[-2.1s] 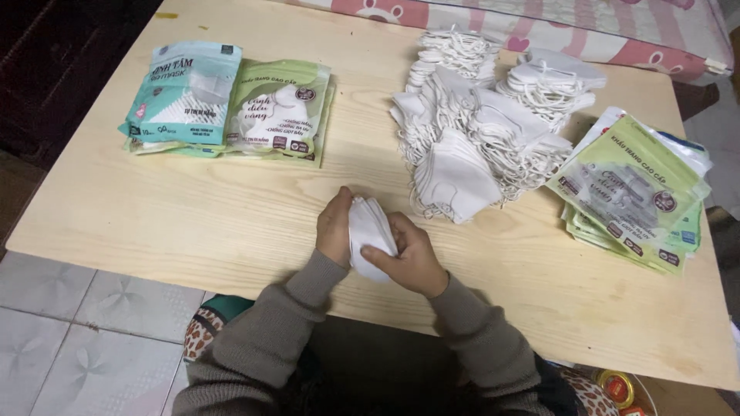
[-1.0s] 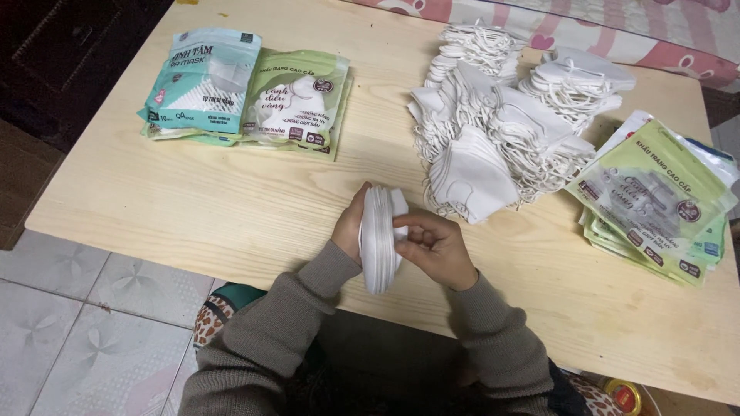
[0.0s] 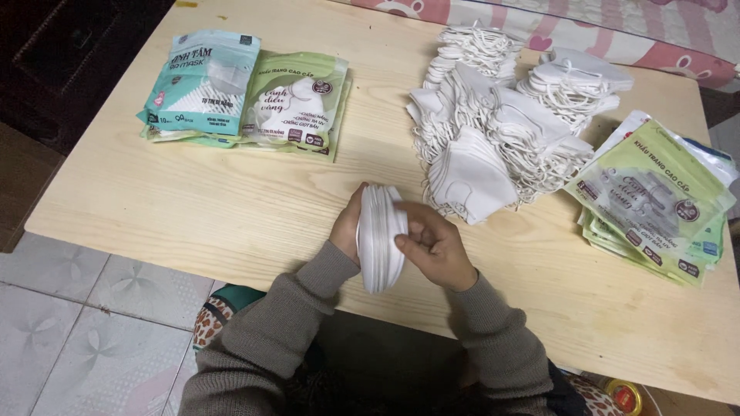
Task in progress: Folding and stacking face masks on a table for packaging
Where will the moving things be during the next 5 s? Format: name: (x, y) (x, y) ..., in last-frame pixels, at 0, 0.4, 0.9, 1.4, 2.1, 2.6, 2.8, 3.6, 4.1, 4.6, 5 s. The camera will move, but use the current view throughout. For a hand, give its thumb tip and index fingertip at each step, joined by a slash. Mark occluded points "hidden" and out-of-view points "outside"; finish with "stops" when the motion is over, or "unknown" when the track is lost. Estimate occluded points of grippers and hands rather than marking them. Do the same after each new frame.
right hand: (395, 238)/(393, 208) (389, 241)/(389, 219) (394, 239)/(392, 208) (391, 242)/(388, 219) (387, 247)/(389, 218) (395, 236)/(385, 219) (385, 250)/(386, 219) (385, 250)/(386, 219) (393, 234)/(386, 213) (386, 243)/(388, 219) (394, 233)/(388, 214)

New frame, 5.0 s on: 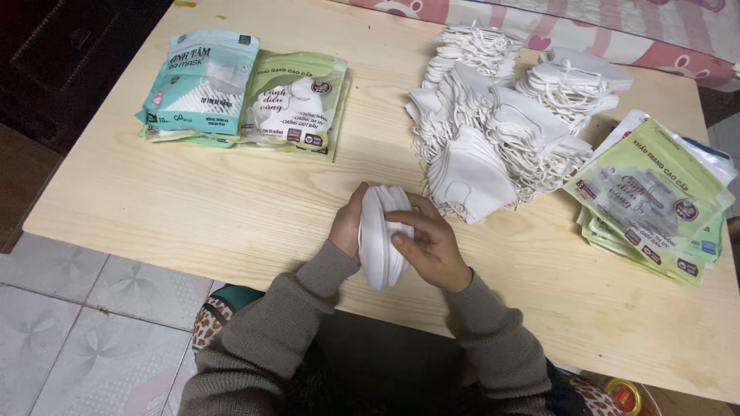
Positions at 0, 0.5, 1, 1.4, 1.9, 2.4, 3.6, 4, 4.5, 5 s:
stack of white face masks: (384, 236) (383, 234) (412, 188) (414, 188) (363, 170) (368, 174) (370, 188) (343, 169) (297, 183) (274, 183)
light green mask pouch: (649, 199) (649, 199) (649, 199) (649, 199) (649, 199) (649, 199) (649, 199) (659, 181) (676, 206) (454, 250)
small stack of white face masks: hidden hidden (397, 237) (408, 232) (369, 241) (463, 175) (475, 175) (458, 185) stops
left hand: (369, 183)/(385, 195) (367, 181)/(382, 190) (368, 180)/(362, 171) (408, 216)/(393, 184) (356, 171)/(376, 168) (380, 182)/(349, 154) (371, 213)/(368, 197) (363, 179)/(338, 171) (319, 191)/(301, 185) (298, 194)/(284, 181)
right hand: (394, 233)/(388, 214) (397, 229)/(406, 184) (434, 201)/(443, 182) (432, 207)/(454, 184) (376, 254)/(393, 189) (470, 187)/(503, 157) (449, 205)/(481, 173) (587, 219)/(615, 194) (655, 246)/(662, 235) (419, 232)/(421, 243)

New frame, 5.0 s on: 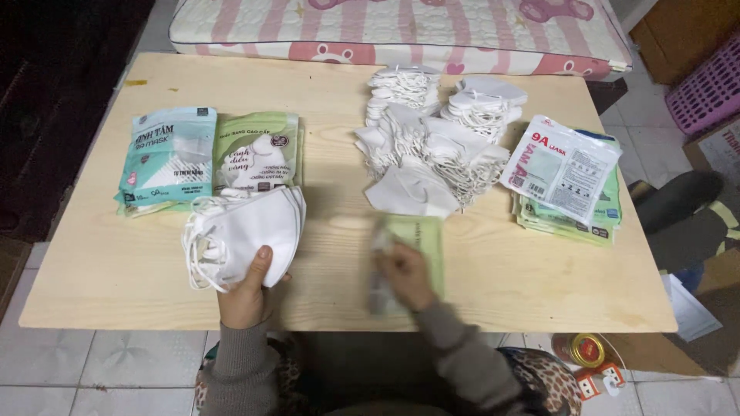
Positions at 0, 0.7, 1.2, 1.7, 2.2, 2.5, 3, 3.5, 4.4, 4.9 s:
stack of white face masks: (245, 238) (402, 292) (485, 246) (464, 253) (457, 257) (414, 276) (399, 276) (391, 284) (357, 290) (328, 290)
light green mask pouch: (407, 263) (332, 275) (344, 277) (344, 276) (327, 276) (331, 273) (328, 272) (327, 264) (318, 265) (335, 274)
left hand: (266, 244)/(253, 234) (379, 303)/(375, 281) (394, 306)/(373, 271) (398, 320)/(380, 274) (359, 292)/(355, 269) (371, 295)/(363, 267) (360, 279)/(359, 269) (368, 285)/(367, 269) (372, 291)/(378, 275) (373, 298)/(379, 279)
right hand: (377, 253)/(381, 263) (407, 301)/(405, 294) (483, 258)/(490, 244) (467, 262)/(476, 240) (461, 261)/(469, 244) (418, 282)/(421, 256) (408, 284)/(405, 263) (389, 287)/(387, 265) (368, 289)/(361, 275) (374, 300)/(366, 298)

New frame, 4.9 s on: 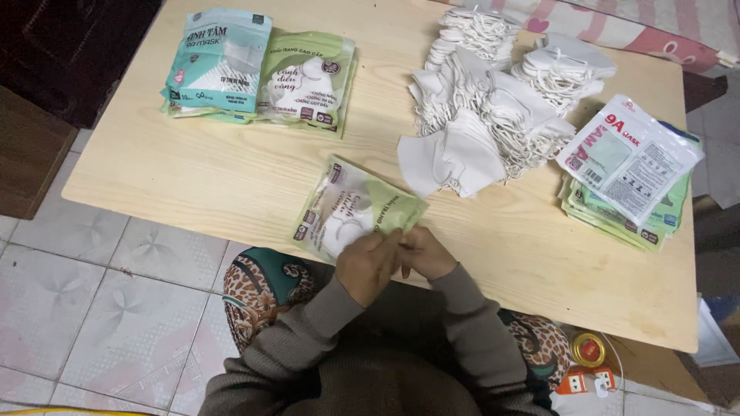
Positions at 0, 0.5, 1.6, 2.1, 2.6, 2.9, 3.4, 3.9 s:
stack of white face masks: (350, 230) (358, 247) (366, 157) (373, 74) (323, 20) stops
light green mask pouch: (358, 216) (370, 238) (375, 138) (371, 67) (323, 16) stops
small stack of white face masks: (441, 163) (441, 163) (441, 163) (441, 163) (441, 163) (441, 163) (454, 119) (429, 126)
left hand: (392, 248)/(402, 231) (371, 229)/(360, 197) (329, 137)/(321, 130) (331, 136)/(317, 128) (340, 135)/(327, 121) (396, 140)/(395, 129) (393, 151)/(394, 145) (395, 155)/(385, 132)
right hand: (390, 252)/(382, 248) (401, 242)/(399, 229) (401, 185)/(406, 170) (388, 92)/(405, 97) (466, 157)/(474, 146) (483, 170)/(500, 152) (435, 183)/(437, 176) (448, 178)/(442, 176)

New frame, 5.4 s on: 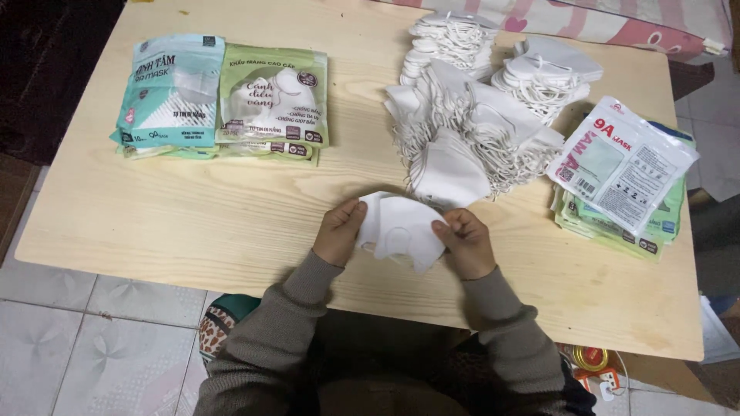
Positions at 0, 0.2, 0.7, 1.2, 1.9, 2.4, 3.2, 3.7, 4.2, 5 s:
white face mask: hidden (449, 171) (449, 171) (452, 173) (442, 202) (400, 227) (396, 229) (388, 227) hidden hidden
white face mask: hidden hidden hidden hidden hidden (450, 169) (448, 171) (443, 201) (400, 224) (398, 228)
left hand: (358, 206)/(369, 205) (368, 207)/(380, 206) (371, 211)/(384, 214) (370, 208)/(383, 210) (363, 205)/(377, 204) (367, 206)/(379, 203) (370, 208)/(380, 203) (363, 208)/(372, 204) (365, 205)/(377, 205) (368, 213)/(377, 216)
right hand: (435, 222)/(441, 222) (431, 222)/(437, 222) (432, 218)/(439, 216) (468, 199)/(489, 182) (479, 201)/(489, 196) (429, 224)/(433, 222) (463, 202)/(482, 190) (482, 201)/(488, 202) (430, 222)/(435, 221) (463, 196)/(475, 188)

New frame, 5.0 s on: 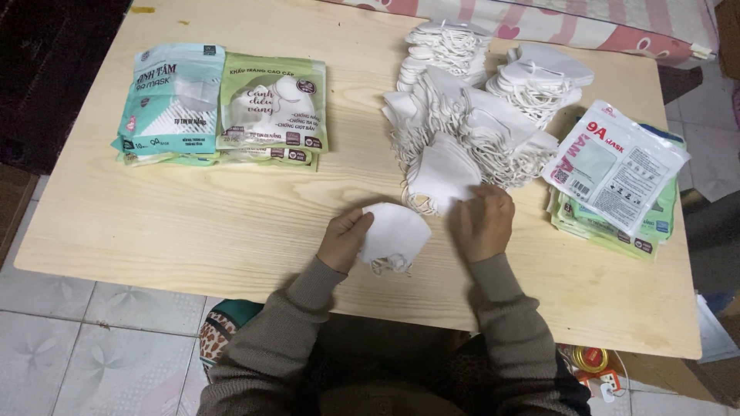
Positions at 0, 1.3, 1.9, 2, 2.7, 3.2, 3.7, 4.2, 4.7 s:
small stack of white face masks: (394, 235) (398, 236) (395, 243) (397, 251) (403, 268) (405, 255) (399, 253) (397, 253) (400, 244)
white face mask: (445, 173) (401, 234) (396, 243) (397, 251) (403, 268) (404, 255) (398, 253) (397, 253) hidden
white face mask: hidden (445, 170) (445, 170) (445, 170) (445, 170) (444, 171) (448, 167) (448, 208) (404, 239)
left hand: (366, 217)/(375, 220) (368, 207)/(380, 207) (371, 218)/(382, 216) (381, 214)/(393, 213) (396, 219)/(414, 217) (386, 227)/(396, 225) (375, 231)/(377, 203) (377, 220)/(393, 209) (370, 210)/(385, 217)
right hand: (460, 199)/(471, 191) (429, 229)/(436, 222) (409, 236)/(422, 214) (405, 240)/(412, 220) (405, 238)/(407, 232) (446, 203)/(456, 185) (450, 196)/(460, 196) (491, 205)/(499, 199) (429, 230)/(434, 222)

